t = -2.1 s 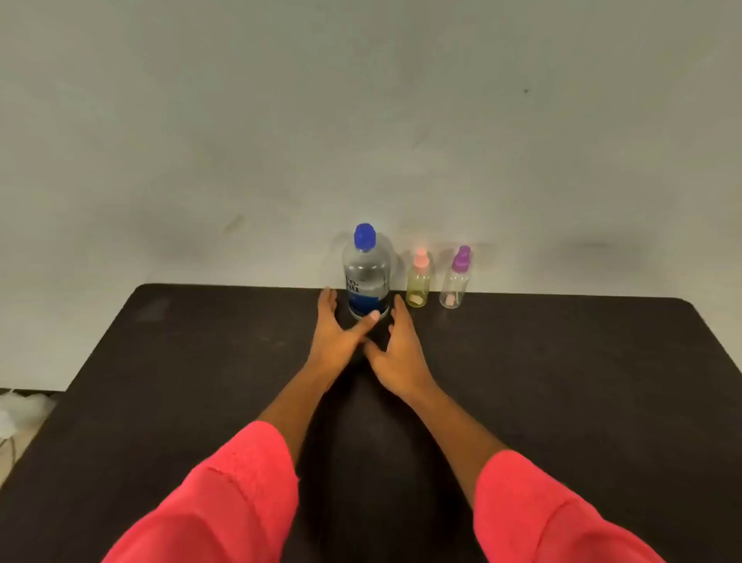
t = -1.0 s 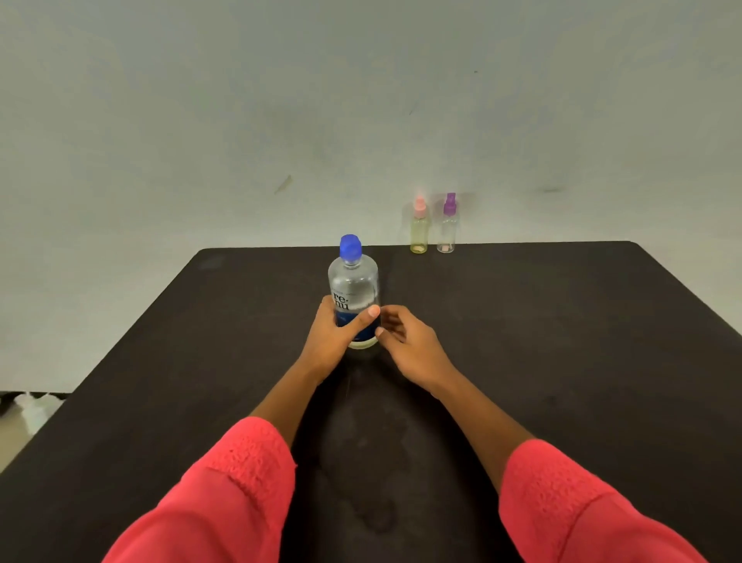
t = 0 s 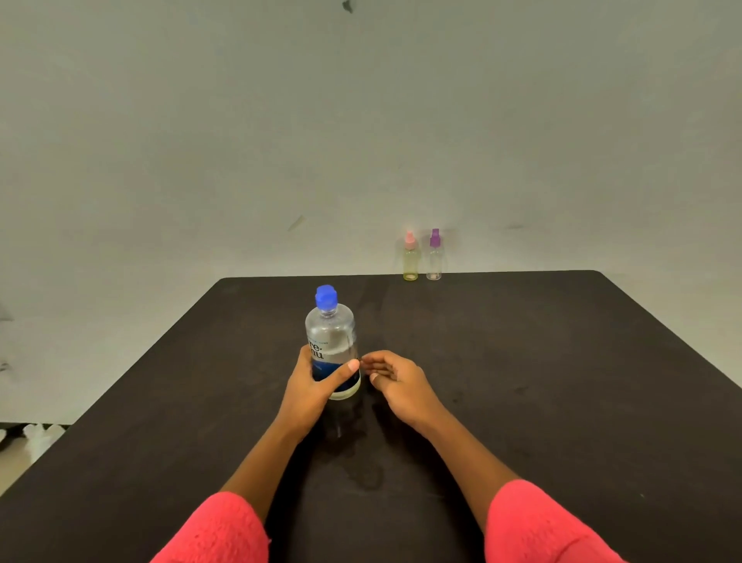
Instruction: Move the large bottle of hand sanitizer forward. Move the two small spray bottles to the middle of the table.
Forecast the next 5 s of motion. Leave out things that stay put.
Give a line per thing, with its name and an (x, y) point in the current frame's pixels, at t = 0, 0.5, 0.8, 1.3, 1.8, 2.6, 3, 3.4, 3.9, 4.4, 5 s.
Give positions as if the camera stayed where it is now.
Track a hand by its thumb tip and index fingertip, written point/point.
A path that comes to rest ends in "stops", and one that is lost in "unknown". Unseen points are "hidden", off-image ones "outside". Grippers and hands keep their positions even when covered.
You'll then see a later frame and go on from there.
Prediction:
small yellowish spray bottle: (410, 263) (410, 263) (410, 263) (410, 263) (410, 263) (410, 263) (408, 263) (399, 278) (378, 257) (415, 224) (412, 379)
small transparent spray bottle: (435, 263) (435, 263) (435, 263) (435, 263) (435, 263) (435, 263) (424, 263) (413, 274) (419, 306) (437, 339) (449, 362)
blue bottle cap: (326, 297) (326, 300) (327, 299) (326, 302) (326, 319) (326, 298) stops
pink spray nozzle: (409, 239) (409, 239) (409, 239) (409, 239) (409, 239) (409, 239) (408, 240) (398, 255) (372, 226) (405, 175) (411, 346)
purple spray nozzle: (435, 238) (435, 238) (435, 238) (435, 238) (435, 238) (435, 238) (425, 239) (413, 249) (421, 277) (445, 306) (452, 328)
left hand: (355, 365)/(331, 339) (354, 361)/(332, 335) (352, 363)/(331, 333) (364, 367)/(332, 334) (324, 350)/(324, 355) (389, 268)/(384, 260) (410, 264)/(404, 250) (399, 279)/(399, 269) (378, 259)/(378, 249) (415, 223)/(409, 209) (418, 379)/(407, 363)
right hand: (374, 376)/(361, 360) (372, 372)/(359, 355) (371, 371)/(360, 354) (370, 359)/(362, 340) (403, 253)/(453, 245) (428, 270)/(441, 257) (422, 269)/(430, 258) (410, 279)/(416, 268) (418, 312)/(423, 301) (436, 344)/(441, 331) (446, 370)/(451, 350)

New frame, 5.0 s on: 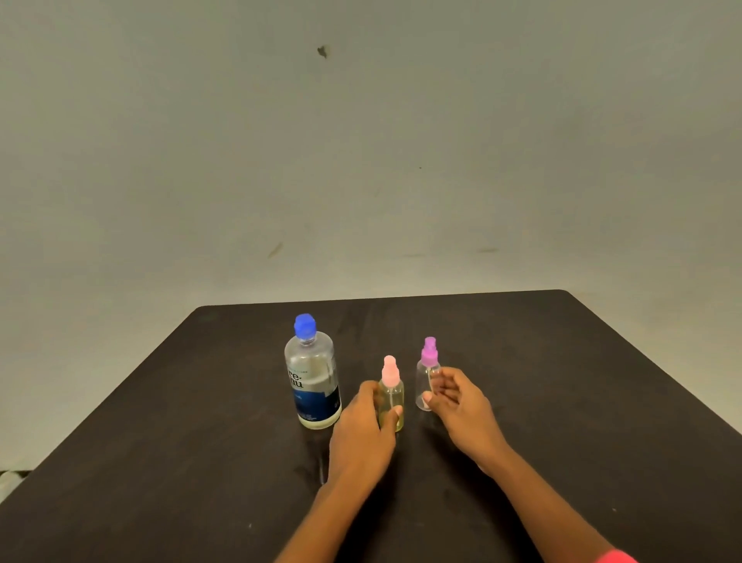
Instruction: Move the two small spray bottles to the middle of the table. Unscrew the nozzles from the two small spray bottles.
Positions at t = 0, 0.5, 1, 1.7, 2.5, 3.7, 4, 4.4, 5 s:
small yellowish spray bottle: (391, 406) (384, 389) (384, 389) (384, 389) (384, 389) (384, 389) (384, 389) (384, 389) (373, 384)
small transparent spray bottle: (428, 387) (424, 390) (434, 418) (422, 414) (402, 412) (422, 404) (426, 409) stops
pink spray nozzle: (390, 371) (383, 363) (383, 363) (383, 363) (383, 363) (383, 363) (383, 363) (383, 363) (383, 354)
purple spray nozzle: (429, 352) (425, 354) (459, 378) (432, 379) (435, 388) (505, 400) (504, 400) hidden hidden
left hand: (397, 405)/(387, 389) (400, 414)/(363, 366) (430, 438)/(397, 373) (439, 427)/(429, 375) (408, 447)/(402, 392) (441, 416)/(424, 395) (455, 418)/(417, 385) (394, 394)/(357, 354) (393, 388)/(387, 366)
right hand: (425, 394)/(429, 374) (414, 383)/(437, 344) (448, 393)/(452, 375) (422, 389)/(421, 371) (407, 392)/(404, 390) (486, 398)/(497, 377) (483, 393)/(495, 372) (472, 351)/(476, 331) (379, 360)/(370, 345)

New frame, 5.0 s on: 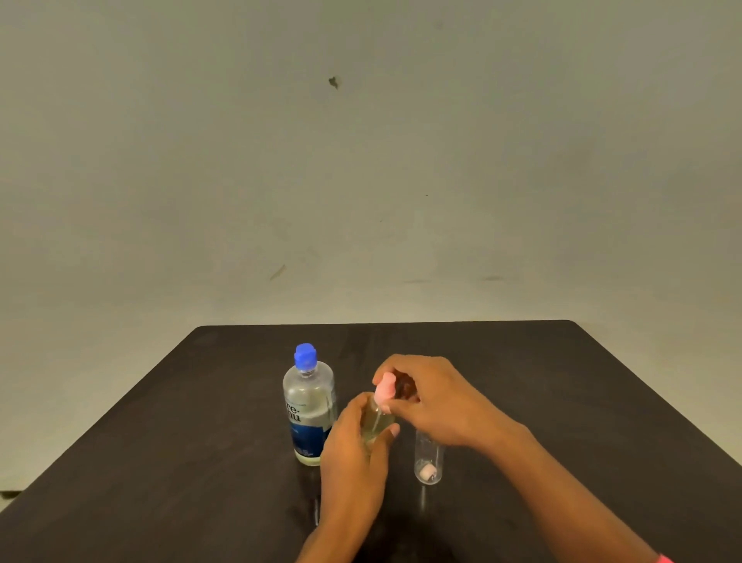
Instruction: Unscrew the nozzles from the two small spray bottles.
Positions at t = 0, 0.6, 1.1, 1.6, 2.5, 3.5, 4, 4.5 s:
pink spray nozzle: (385, 389) (398, 391) (412, 386) (405, 390) (463, 360) (534, 428) (520, 435) (462, 476)
left hand: (396, 426)/(390, 402) (390, 434)/(373, 389) (390, 432)/(378, 386) (389, 436)/(376, 390) (401, 434)/(392, 399) (387, 435)/(369, 404) (391, 427)/(358, 381) (363, 374)/(355, 341)
right hand: (381, 396)/(372, 379) (376, 410)/(366, 386) (373, 386)/(384, 388) (380, 401)/(385, 394) (445, 376)/(430, 364) (524, 423)/(535, 410) (523, 409)/(533, 414) (499, 366)/(512, 359)

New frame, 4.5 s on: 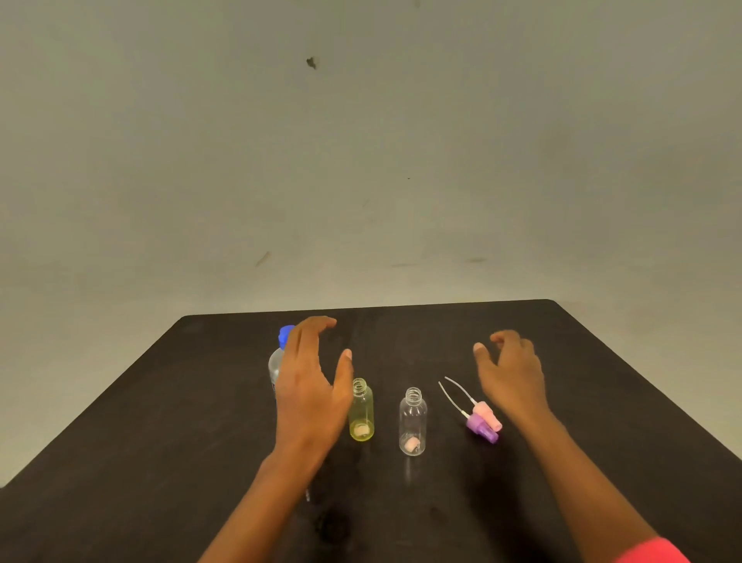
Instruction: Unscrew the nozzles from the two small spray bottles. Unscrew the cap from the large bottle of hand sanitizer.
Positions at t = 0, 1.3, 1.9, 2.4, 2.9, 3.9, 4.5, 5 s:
large clear sanitizer bottle with blue label: (276, 371) (276, 371) (276, 371) (276, 371) (276, 371) (276, 371) (276, 371) (293, 402)
blue bottle cap: (285, 337) (284, 341) (280, 343) (286, 318) (486, 340) (511, 401) (511, 400) hidden
left hand: (346, 352)/(337, 321) (322, 384)/(279, 359) stops
right hand: (478, 342)/(491, 335) (274, 350)/(272, 342) (263, 358)/(261, 342) (283, 324)/(265, 317) (472, 340)/(478, 330) (497, 405)/(517, 391) (489, 394)/(524, 378) (496, 364)/(520, 350)

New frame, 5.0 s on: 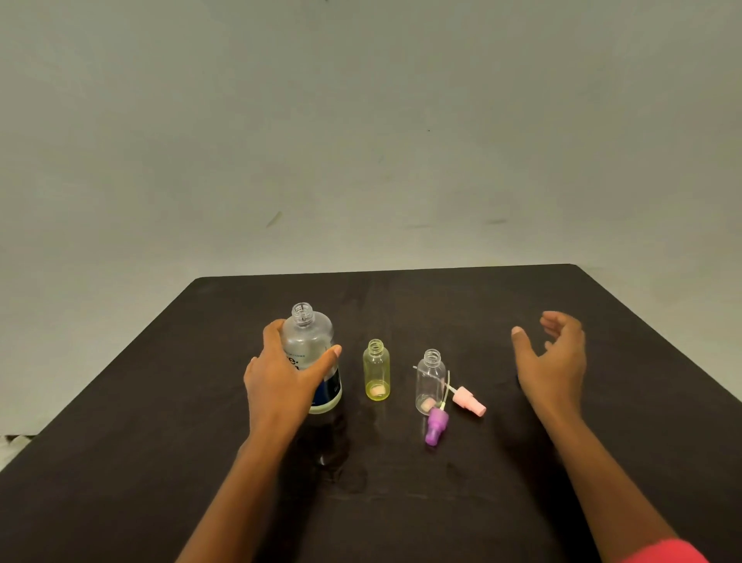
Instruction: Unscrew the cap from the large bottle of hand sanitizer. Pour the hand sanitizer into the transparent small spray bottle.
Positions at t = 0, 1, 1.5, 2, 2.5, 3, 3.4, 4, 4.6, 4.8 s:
large clear sanitizer bottle with blue label: (312, 360) (458, 278) (519, 314) (515, 320) (517, 320) (513, 320) (550, 307) (563, 311) stops
small yellowish spray bottle: (377, 371) (377, 371) (365, 364) (273, 354) stops
small transparent spray bottle: (430, 383) (430, 383) (430, 383) (430, 383) (430, 383) (321, 356) stops
pink spray nozzle: (468, 402) (468, 402) (468, 402) (468, 402) (468, 402) (468, 402) (468, 402) (476, 355) (519, 355) (519, 355)
purple spray nozzle: (436, 425) (436, 425) (436, 425) (436, 425) (436, 425) (436, 425) (436, 425) (457, 383) (476, 346) (506, 352)
left hand: (339, 348)/(295, 323) (431, 292)/(378, 236) (381, 376)/(362, 348) (301, 355)/(261, 337) (464, 395)/(433, 344) (339, 357)/(325, 341) (447, 386)/(416, 342) (472, 358)/(467, 340) (485, 358)/(471, 325) (493, 366)/(490, 330)
right hand: (519, 328)/(545, 313) (422, 307)/(452, 251) (479, 329)/(531, 290) (477, 334)/(525, 295) (477, 334)/(528, 297) (473, 336)/(524, 295) (503, 318)/(564, 283) (518, 319)/(584, 289) stops

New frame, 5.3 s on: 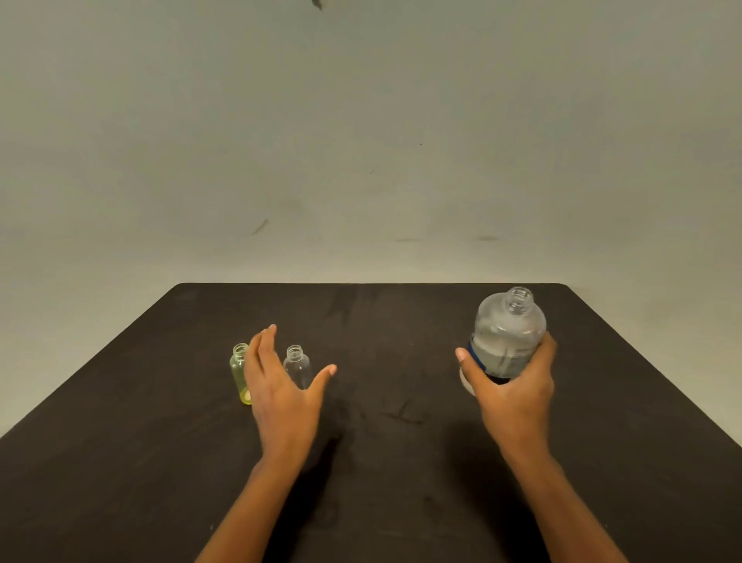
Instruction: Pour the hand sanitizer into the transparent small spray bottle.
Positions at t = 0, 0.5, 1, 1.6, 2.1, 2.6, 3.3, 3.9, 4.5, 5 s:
large clear sanitizer bottle with blue label: (506, 339) (425, 363) (424, 366) (426, 365) (430, 356) (427, 359) (433, 361) stops
small transparent spray bottle: (298, 370) (307, 370) (334, 367) (331, 366) (346, 372) (353, 373) stops
left hand: (333, 365)/(274, 326) (327, 371)/(305, 349) (355, 371)/(329, 347) (351, 373)/(329, 343) (360, 381)/(345, 344) (366, 383)/(353, 352) stops
right hand: (457, 355)/(517, 316) (385, 386)/(433, 335) (388, 386)/(431, 341) (396, 380)/(435, 342) (410, 378)/(445, 329) (420, 382)/(441, 331) (434, 386)/(440, 330) (437, 385)/(440, 330) stops

